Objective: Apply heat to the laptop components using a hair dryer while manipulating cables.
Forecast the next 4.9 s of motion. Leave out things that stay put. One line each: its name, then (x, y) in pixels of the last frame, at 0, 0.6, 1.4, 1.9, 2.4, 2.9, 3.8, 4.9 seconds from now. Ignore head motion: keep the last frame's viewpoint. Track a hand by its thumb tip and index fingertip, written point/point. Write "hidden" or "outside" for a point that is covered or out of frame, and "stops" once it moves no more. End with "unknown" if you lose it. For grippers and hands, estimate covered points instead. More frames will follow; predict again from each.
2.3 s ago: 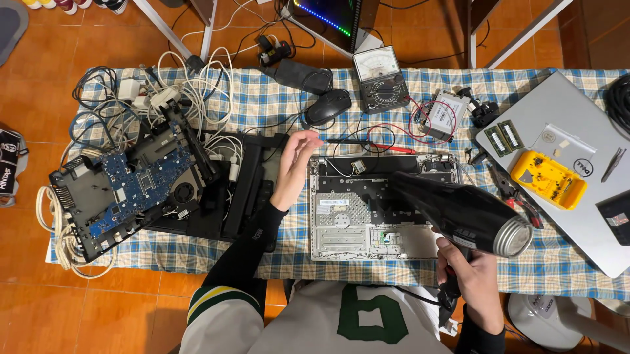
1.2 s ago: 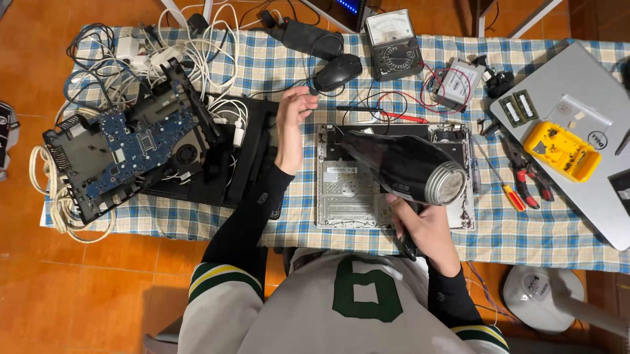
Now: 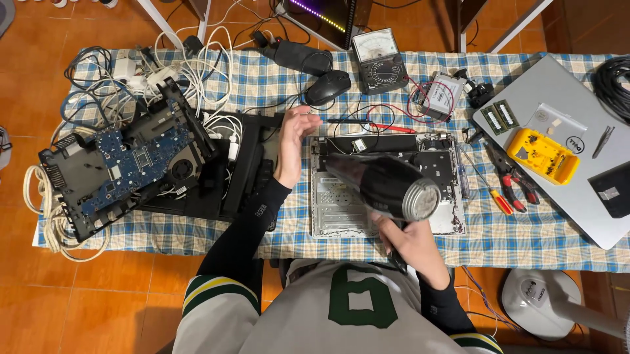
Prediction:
black hair dryer: (388, 185) (402, 218) (416, 234) (406, 239) (408, 246) (404, 243) (435, 261) (526, 250)
right hand: (378, 221)/(374, 216) (397, 254)/(389, 245) (414, 273)/(406, 260) (404, 278)/(400, 254) (409, 281)/(405, 260) (411, 282)/(407, 258) (442, 326)/(439, 308) (508, 285)/(512, 271)

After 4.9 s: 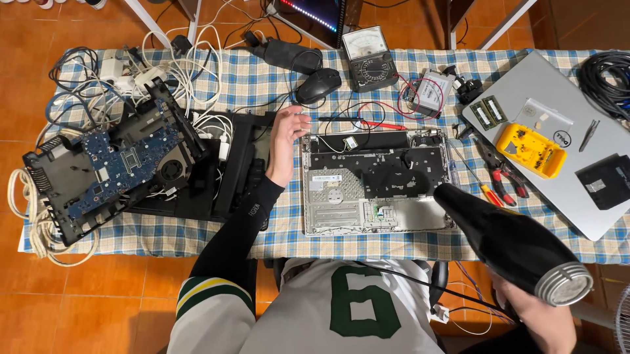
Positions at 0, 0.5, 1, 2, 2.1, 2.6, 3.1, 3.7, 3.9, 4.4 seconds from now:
black hair dryer: (512, 244) (507, 247) (507, 249) (516, 249) (521, 245) (523, 236) (538, 258) (523, 233) (487, 224) (455, 208)
right hand: (495, 279)/(499, 265) (497, 282)/(494, 257) (500, 285)/(493, 259) (500, 280)/(497, 258) (506, 277)/(502, 256) (507, 266)/(508, 245) (520, 292)/(522, 271) (504, 263)/(504, 248) (474, 254)/(477, 235) (441, 239)/(442, 224)

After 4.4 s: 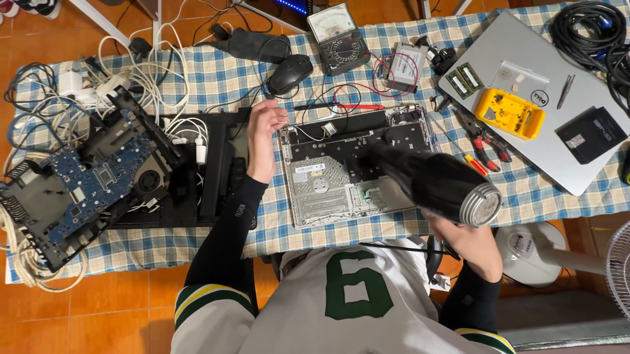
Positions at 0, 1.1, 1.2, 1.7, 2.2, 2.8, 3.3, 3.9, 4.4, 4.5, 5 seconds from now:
black hair dryer: (439, 184) (448, 160) (443, 164) (452, 160) (457, 157) (467, 162) (458, 166) (463, 162) (451, 156) (447, 159) (454, 159)
left hand: (268, 110)/(276, 103) (270, 113)/(278, 104) (270, 112)/(278, 104) (271, 112)/(279, 105) (272, 113)/(280, 106) (271, 113)/(280, 107) (272, 113)/(281, 107) (273, 117)/(281, 110) (276, 120)/(284, 112) (285, 123)/(292, 116) (317, 147)/(317, 138)
right hand: (429, 217)/(428, 202) (431, 190)/(432, 186) (427, 196)/(429, 196) (433, 190)/(431, 185) (436, 186)/(434, 188) (445, 192)/(444, 190) (436, 196)/(437, 196) (443, 193)/(442, 200) (431, 187)/(432, 189) (429, 191)/(428, 190) (435, 188)/(436, 183)

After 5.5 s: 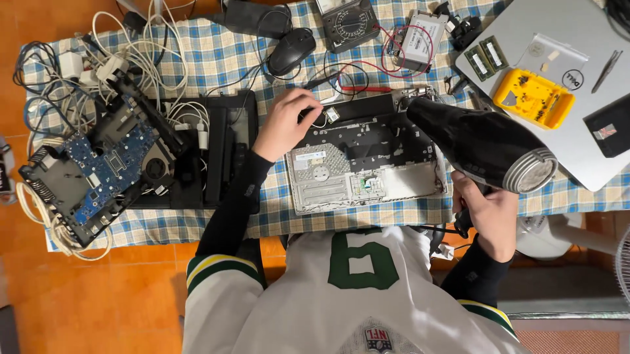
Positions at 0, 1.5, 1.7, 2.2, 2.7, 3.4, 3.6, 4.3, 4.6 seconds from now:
black hair dryer: (484, 145) (490, 148) (489, 151) (489, 152) (496, 149) (434, 139) (397, 137) (356, 150) (334, 161)
black multimeter probe with lead: (323, 81) (330, 82) (335, 70) (347, 63) (344, 59) (342, 81) stops
left hand: (319, 111)/(316, 110) (323, 113)/(313, 105) (338, 95)/(324, 88) (344, 91)/(342, 90) (346, 92)/(347, 87) (244, 75)/(257, 60) (234, 91)/(244, 74) (222, 99)/(233, 82) (225, 99)/(238, 83)
right hand: (457, 175)/(461, 170) (462, 179)/(467, 181) (459, 180)/(464, 183) (460, 182)/(463, 182) (463, 180)/(465, 184) (416, 177)/(417, 178) (388, 177)/(390, 181) (350, 188)/(345, 182) (333, 195)/(328, 173)

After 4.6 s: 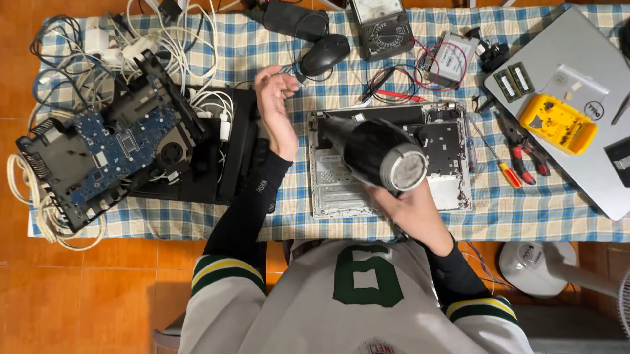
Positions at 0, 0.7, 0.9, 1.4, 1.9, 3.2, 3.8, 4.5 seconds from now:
black hair dryer: (376, 152) (383, 177) (387, 195) (433, 225) (500, 248) (574, 217) (564, 195) (546, 194)
right hand: (371, 186)/(369, 164) (380, 215)/(374, 200) (386, 235)/(380, 224) (437, 264)/(431, 252) (489, 277)/(483, 247) (538, 244)/(539, 246) (521, 217)/(515, 206) (502, 215)/(501, 204)

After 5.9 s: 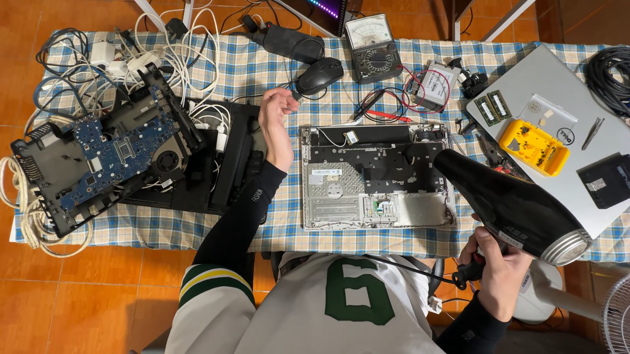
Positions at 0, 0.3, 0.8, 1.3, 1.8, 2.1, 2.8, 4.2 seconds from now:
black hair dryer: (516, 208) (516, 209) (514, 208) (517, 209) (495, 205) (491, 205) (484, 206) (434, 203)
right hand: (480, 228)/(482, 218) (480, 228)/(482, 221) (479, 228)/(482, 225) (480, 228)/(481, 222) (467, 229)/(469, 230) (462, 229)/(464, 236) (457, 231)/(458, 237) (418, 233)/(416, 233)

